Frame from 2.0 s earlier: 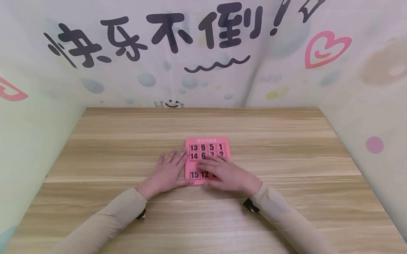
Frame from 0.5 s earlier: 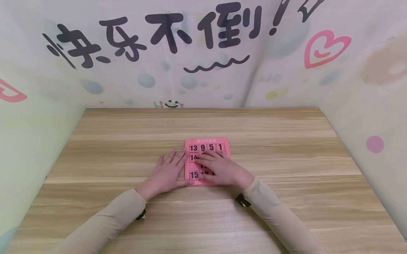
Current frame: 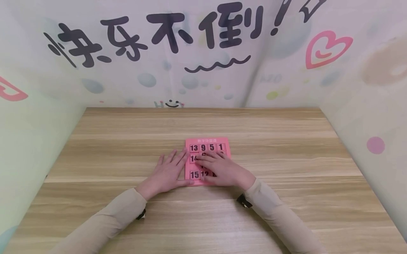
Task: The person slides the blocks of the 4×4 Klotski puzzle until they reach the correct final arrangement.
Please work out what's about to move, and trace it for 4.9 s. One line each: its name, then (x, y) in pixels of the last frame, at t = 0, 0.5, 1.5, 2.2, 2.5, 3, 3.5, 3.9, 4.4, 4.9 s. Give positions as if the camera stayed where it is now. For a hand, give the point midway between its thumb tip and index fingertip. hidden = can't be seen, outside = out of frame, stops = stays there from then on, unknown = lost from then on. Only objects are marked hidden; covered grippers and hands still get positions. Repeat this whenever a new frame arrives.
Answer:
pink number 13 tile: (194, 148) (194, 148) (194, 148) (194, 148) (193, 148) (193, 148) (194, 155) stops
right hand: (197, 170) (199, 176) (198, 163) (197, 155) (197, 155) (197, 157) (199, 164) (200, 164) (205, 156) (201, 156)

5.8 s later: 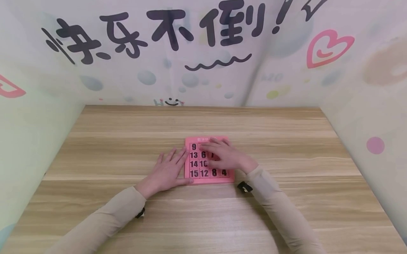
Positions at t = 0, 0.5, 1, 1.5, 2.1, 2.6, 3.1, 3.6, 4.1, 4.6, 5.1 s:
pink number 5 tile: hidden (211, 146) (208, 147) (203, 146) stops
pink number 1 tile: hidden hidden hidden hidden hidden (220, 146) (212, 146) stops
pink number 2 tile: hidden (221, 154) (221, 154) (221, 154) (221, 154) (221, 154) (221, 154) (221, 155) (221, 153) (220, 146) (220, 146)
right hand: (202, 154) (213, 153) (212, 155) (206, 155) (217, 153) (222, 154) (214, 155) (221, 160) (224, 164) (223, 157) (224, 160)

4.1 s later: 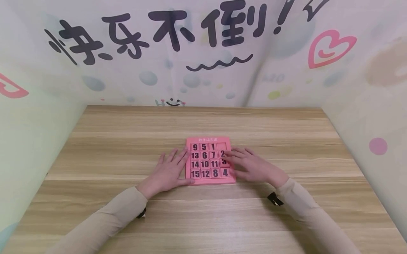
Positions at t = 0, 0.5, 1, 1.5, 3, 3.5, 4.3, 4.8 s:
pink number 2 tile: (223, 154) (222, 146) stops
pink number 3 tile: (224, 162) (224, 162) (224, 162) (224, 164) (223, 154) stops
pink number 4 tile: (225, 172) (225, 172) (225, 172) (225, 172) (225, 172) (225, 172) (225, 172) (224, 163)
right hand: (226, 165) (224, 158) (225, 161) (229, 172) (227, 164) (227, 167) (233, 183) (231, 174)

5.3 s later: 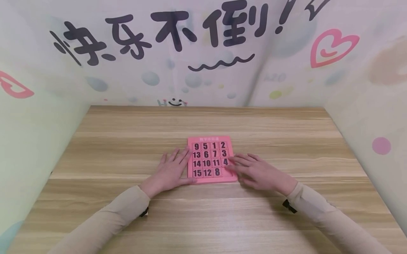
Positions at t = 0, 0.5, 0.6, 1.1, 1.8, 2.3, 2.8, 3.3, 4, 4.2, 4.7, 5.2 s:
pink number 12 tile: (207, 172) (207, 172) (207, 172) (207, 172) (207, 172) (207, 173) (217, 173) hidden hidden hidden hidden hidden
pink number 15 tile: (198, 173) (198, 173) (198, 173) (198, 173) (198, 173) (198, 173) (198, 173) (198, 173) (203, 173) (204, 173) stops
right hand: (231, 172) (223, 181) (221, 183) (225, 183) (222, 183) (209, 185) (218, 184) (208, 183) (208, 185) unknown

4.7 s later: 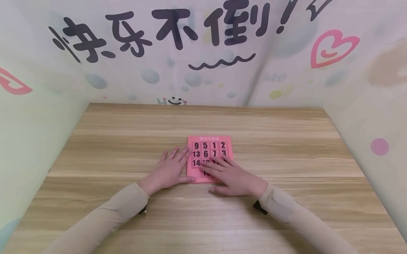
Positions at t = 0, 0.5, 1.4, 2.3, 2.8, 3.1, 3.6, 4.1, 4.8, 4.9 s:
pink number 14 tile: (196, 163) (196, 165) (196, 172) stops
pink number 13 tile: (196, 154) (196, 154) (196, 154) (196, 160) stops
pink number 9 tile: (196, 145) (196, 145) (196, 145) (196, 145) (196, 145) (196, 145) (196, 150) (196, 154) stops
pink number 5 tile: (205, 145) (205, 145) (205, 145) (205, 145) (205, 145) (205, 145) (205, 145) (205, 145) (199, 145) (197, 145)
right hand: (205, 177) (200, 176) (200, 179) (198, 171) (198, 166) (196, 157) (198, 161) (201, 159) (198, 155) (196, 155)

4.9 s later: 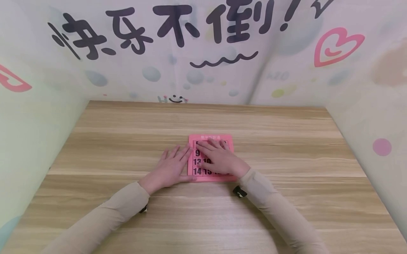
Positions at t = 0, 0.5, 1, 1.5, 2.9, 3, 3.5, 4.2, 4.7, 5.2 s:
pink number 3 tile: (225, 153) (225, 153) (225, 153) (225, 153) (225, 153) (225, 153) (225, 153) (225, 153) (224, 147) (224, 144)
right hand: (197, 154) (209, 153) unknown

